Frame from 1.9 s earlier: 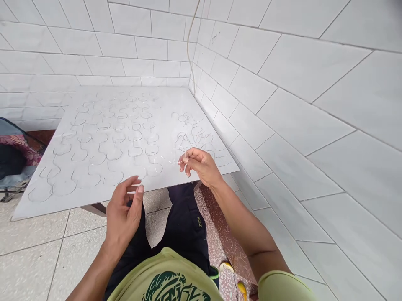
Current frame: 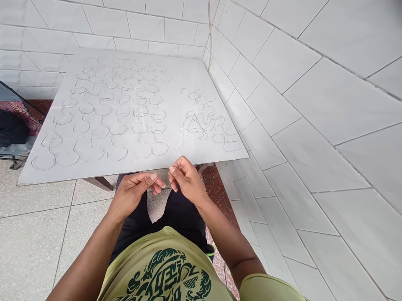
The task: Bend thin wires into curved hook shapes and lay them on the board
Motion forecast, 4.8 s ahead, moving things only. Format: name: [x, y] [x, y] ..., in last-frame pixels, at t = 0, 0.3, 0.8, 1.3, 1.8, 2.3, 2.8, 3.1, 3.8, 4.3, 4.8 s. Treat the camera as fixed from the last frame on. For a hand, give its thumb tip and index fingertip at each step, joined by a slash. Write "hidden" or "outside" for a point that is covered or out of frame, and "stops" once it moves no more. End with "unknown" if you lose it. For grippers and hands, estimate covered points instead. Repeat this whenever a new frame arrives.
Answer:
thin curved metal wire: [166, 187] [165, 188] [162, 173] [162, 183] [159, 189] [160, 190] [162, 191] [159, 198] [160, 191] [158, 203] [160, 188]
left hand: [157, 176]/[164, 184] [157, 177]/[164, 184] [149, 174]/[149, 169] [160, 186]/[162, 180] [154, 185]/[158, 186] [158, 188]/[159, 190] [157, 191]/[159, 192] [148, 188]/[150, 187] [156, 180]/[156, 184] [150, 182]/[155, 184] [156, 183]/[165, 187]
right hand: [171, 166]/[175, 172] [174, 168]/[176, 174] [180, 166]/[181, 172] [162, 194]/[158, 195] [166, 184]/[168, 176] [164, 178]/[162, 176] [163, 173]/[165, 179] [170, 173]/[171, 183] [167, 183]/[169, 188] [169, 185]/[172, 194] [167, 184]/[165, 186]

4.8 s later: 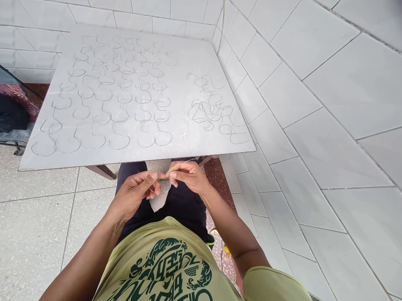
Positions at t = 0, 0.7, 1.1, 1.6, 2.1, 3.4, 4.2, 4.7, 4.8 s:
thin curved metal wire: [163, 178] [166, 177] [166, 177] [170, 179] [170, 190] [168, 180] [170, 180] [177, 184] [176, 184]
left hand: [159, 173]/[167, 177] [166, 180]/[165, 185] [166, 179]/[165, 185] [167, 186]/[173, 185] [167, 191]/[167, 192] [176, 189]/[177, 191] [179, 189]/[181, 189] [167, 182]/[175, 178] [168, 181]/[173, 179]
right hand: [170, 175]/[168, 177] [169, 176]/[169, 176] [170, 176]/[170, 176] [176, 171]/[176, 170] [182, 179]/[183, 178] [171, 176]/[170, 176] stops

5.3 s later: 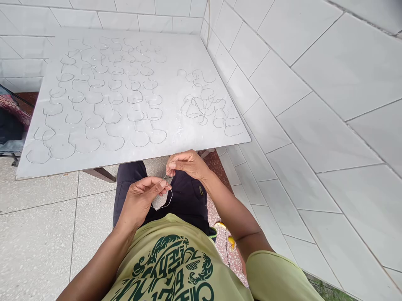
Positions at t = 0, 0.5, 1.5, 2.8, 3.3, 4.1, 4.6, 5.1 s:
thin curved metal wire: [168, 184] [166, 186] [166, 185] [162, 187] [163, 183] [164, 178] [160, 181] [159, 180]
left hand: [166, 183]/[168, 187] [165, 185]/[167, 189] [166, 184]/[167, 192] [163, 184]/[163, 192] [159, 178]/[161, 184] [150, 168]/[157, 171] [147, 166]/[151, 174] [148, 173]/[152, 173]
right hand: [170, 167]/[168, 171] [173, 156]/[164, 161] [166, 172]/[172, 173] [168, 170]/[162, 175] [164, 182]/[166, 178] [166, 176]/[174, 187] [166, 182]/[170, 186] [165, 181]/[170, 185]

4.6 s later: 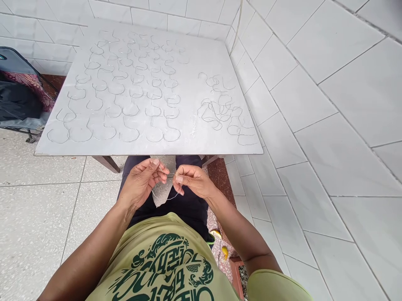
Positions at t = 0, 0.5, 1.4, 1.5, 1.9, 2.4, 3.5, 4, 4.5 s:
thin curved metal wire: [171, 176] [169, 175] [166, 174] [167, 174] [165, 172] [167, 166] [193, 110] [185, 77] [182, 76]
left hand: [161, 160]/[163, 169] [161, 167]/[164, 168] [155, 172]/[156, 171] [154, 173]/[154, 171] [150, 169]/[151, 168] [150, 160]/[159, 160] [136, 172]/[136, 173] [134, 176]/[135, 174] [133, 175]/[134, 174]
right hand: [177, 178]/[179, 184] [176, 178]/[179, 182] [175, 176]/[176, 181] [175, 175]/[175, 180] [174, 174]/[175, 179] [177, 169]/[178, 175] [196, 94]/[199, 103] [190, 67]/[191, 66] [188, 65]/[189, 65]

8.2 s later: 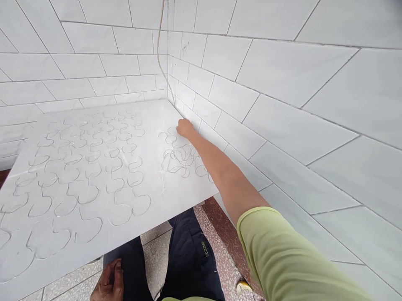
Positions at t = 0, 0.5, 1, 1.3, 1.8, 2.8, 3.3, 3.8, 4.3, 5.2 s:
thin curved metal wire: [178, 130] [177, 122] [160, 179] [130, 223] [116, 239] [128, 261] [130, 271] [132, 277] [132, 255] [131, 248]
left hand: [117, 267]/[118, 263] [115, 268]/[116, 264] [144, 268]/[144, 253] [137, 238]/[134, 227] [108, 244]/[113, 237] [117, 268]/[126, 260] [117, 275]/[128, 268] [121, 269]/[125, 280] [127, 262]/[133, 251] [128, 265]/[130, 247]
right hand: [180, 129]/[179, 128] [177, 121]/[176, 122] [158, 170]/[164, 171] [128, 216]/[132, 219] [149, 226]/[148, 220] [141, 256]/[132, 261] [144, 252]/[136, 259] [143, 257]/[136, 264] [142, 252]/[136, 257] [144, 248]/[137, 252]

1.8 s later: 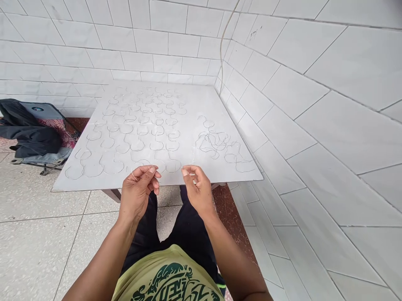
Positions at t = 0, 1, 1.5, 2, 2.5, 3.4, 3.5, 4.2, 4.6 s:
thin curved metal wire: [161, 170] [165, 186] [164, 194] [165, 198] [166, 187] [163, 185] [163, 186] [164, 189] [162, 191]
left hand: [157, 169]/[158, 169] [158, 187]/[163, 187] [157, 191]/[163, 193] [159, 190]/[160, 198] [163, 188]/[166, 186] [159, 194]/[162, 185] [159, 194]/[162, 185] [164, 195]/[167, 199] [151, 189]/[165, 191]
right hand: [183, 172]/[182, 169] [175, 186]/[167, 188] [176, 186]/[168, 190] [174, 190]/[167, 194] [173, 187]/[166, 191] [172, 189]/[166, 191] [172, 190]/[165, 189] [168, 191]/[160, 189] [167, 186]/[167, 196]

